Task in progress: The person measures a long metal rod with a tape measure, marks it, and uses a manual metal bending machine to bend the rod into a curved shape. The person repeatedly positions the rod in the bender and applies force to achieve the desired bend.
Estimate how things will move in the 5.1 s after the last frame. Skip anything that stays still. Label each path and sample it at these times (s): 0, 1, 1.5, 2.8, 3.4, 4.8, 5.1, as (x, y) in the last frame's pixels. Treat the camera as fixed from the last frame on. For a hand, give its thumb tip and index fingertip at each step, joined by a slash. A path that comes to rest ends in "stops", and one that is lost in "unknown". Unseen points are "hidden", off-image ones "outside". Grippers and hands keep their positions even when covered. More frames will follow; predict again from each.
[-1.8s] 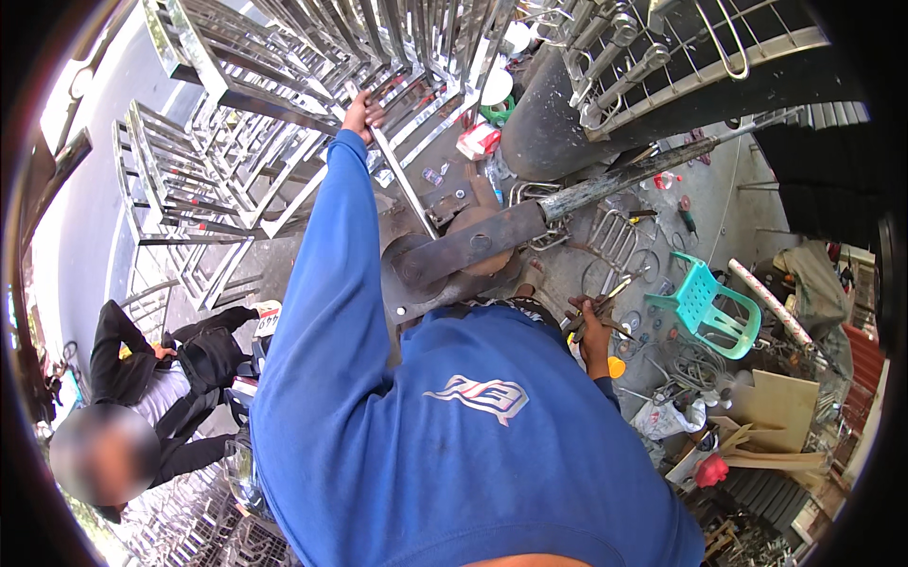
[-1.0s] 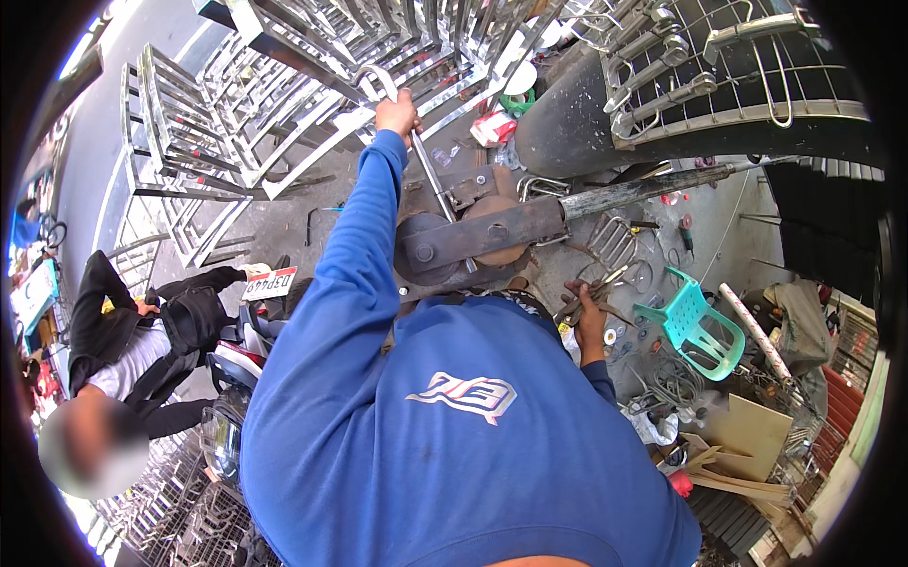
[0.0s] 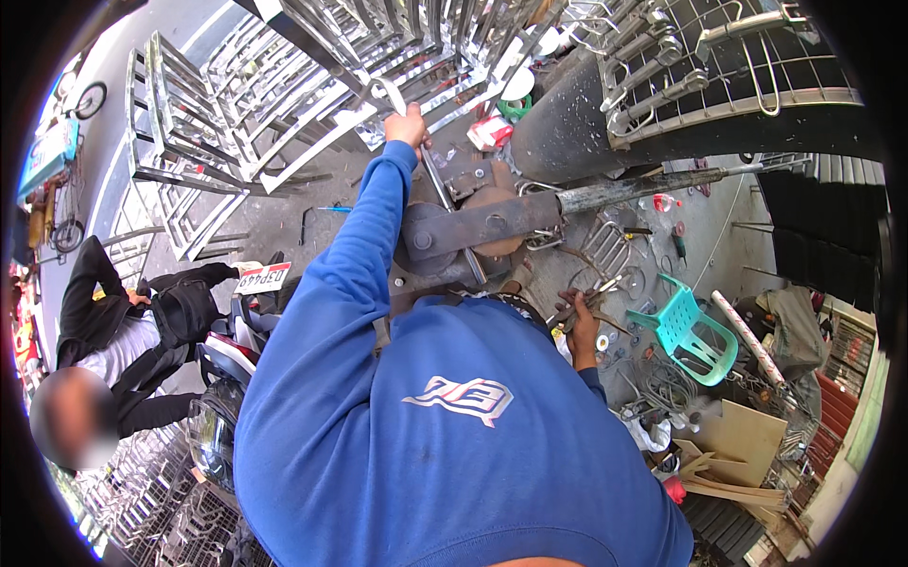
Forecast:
bent steel tube: (430, 167) (412, 189) (429, 187) (426, 179) (425, 180) (434, 184) (433, 183)
locking pliers: (586, 298) (642, 267) (646, 272) (611, 244) (568, 185) (392, 189) (394, 185)
left hand: (415, 101)/(418, 118) (410, 140)/(385, 156) (413, 220)/(393, 227) (466, 254)/(452, 262) (469, 264)/(458, 272) (478, 267)/(463, 272) (477, 266)/(463, 271)
right hand: (580, 293)/(582, 289) (639, 266)/(635, 250) (654, 303)/(644, 249) (637, 245)/(580, 203) (595, 162)/(520, 149) (350, 197)/(343, 185) (351, 189)/(346, 177)

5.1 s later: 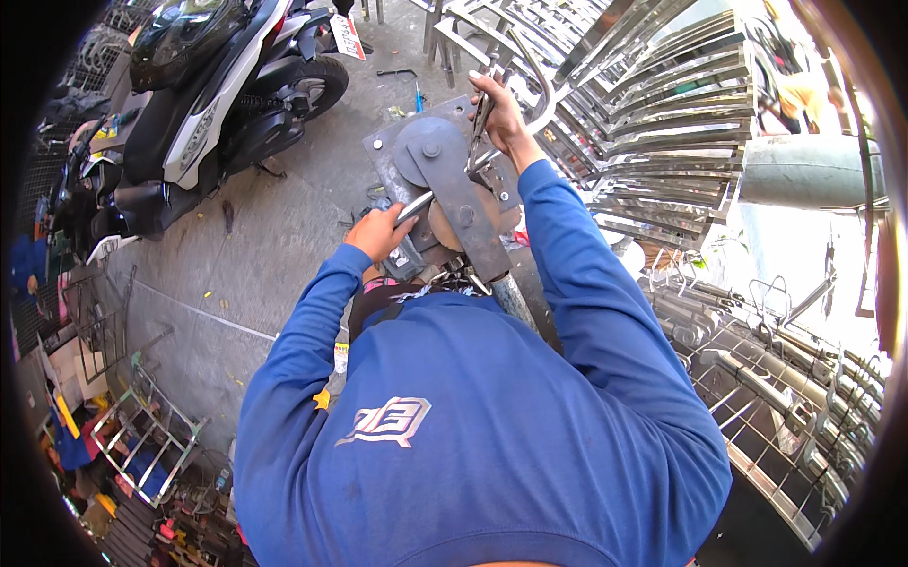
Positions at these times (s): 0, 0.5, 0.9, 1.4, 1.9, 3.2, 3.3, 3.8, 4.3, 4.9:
right hand: (474, 78)/(480, 75) (481, 68)/(485, 76) (467, 74)/(480, 72) (470, 64)/(474, 68) (487, 58)/(485, 66) stops

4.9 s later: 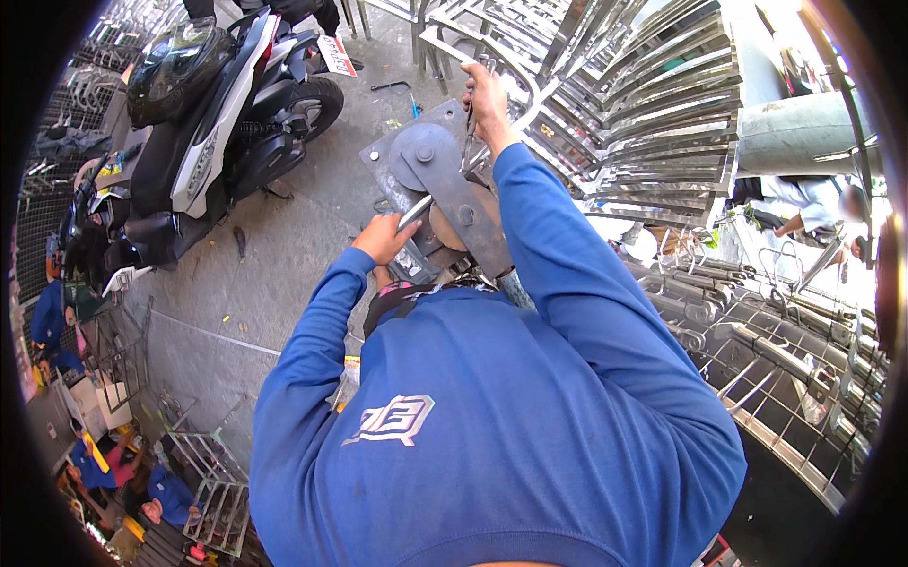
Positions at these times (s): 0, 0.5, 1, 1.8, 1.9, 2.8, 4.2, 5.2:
bent steel tube: (477, 157) (479, 157) (477, 158) (488, 157) (492, 160) (502, 153) (490, 168) (490, 168)
locking pliers: (470, 125) (472, 126) (472, 123) (482, 109) stops
long metal bender lever: (514, 289) (514, 289) (514, 289) (514, 289) (514, 289) (543, 325) (521, 317) (535, 277)
left hand: (417, 224)/(398, 229) (417, 225)/(403, 229) (415, 226)/(400, 229) (416, 234)/(404, 231) (419, 235)/(408, 230) (426, 228)/(415, 226) (290, 274)/(283, 260) (322, 340)/(323, 344)
right hand: (468, 66)/(469, 72) (468, 67)/(467, 71) (469, 65)/(468, 83) (533, 162)/(538, 152) (545, 211)/(550, 208) (496, 285)/(493, 289) (542, 369)/(541, 378) (534, 317)/(527, 314)

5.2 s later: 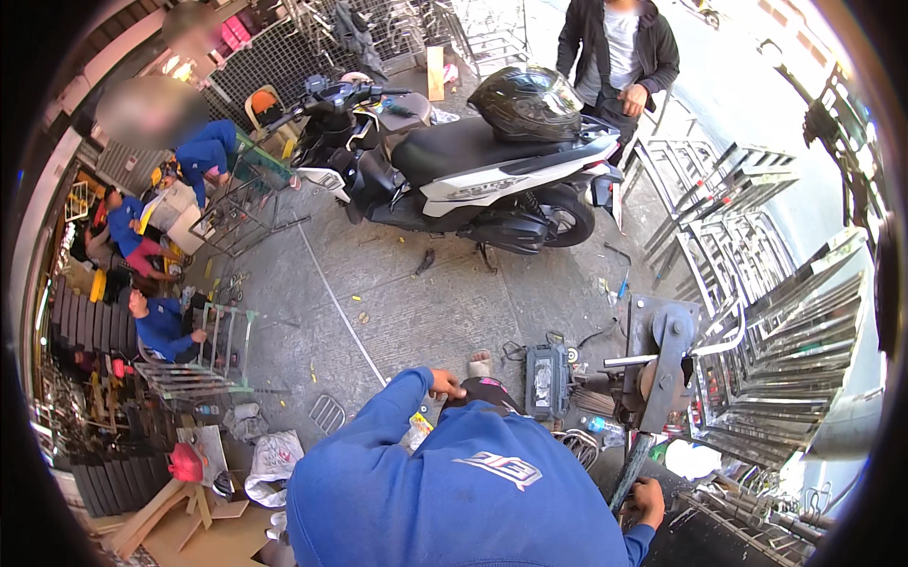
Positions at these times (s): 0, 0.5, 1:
long metal bender lever: (634, 465) (650, 458) (655, 466)
left hand: (466, 390)/(457, 394) (418, 355)/(409, 359) (380, 281)/(376, 289)
right hand: (636, 485)/(630, 482) (663, 401)/(662, 406) (542, 429)/(547, 432)

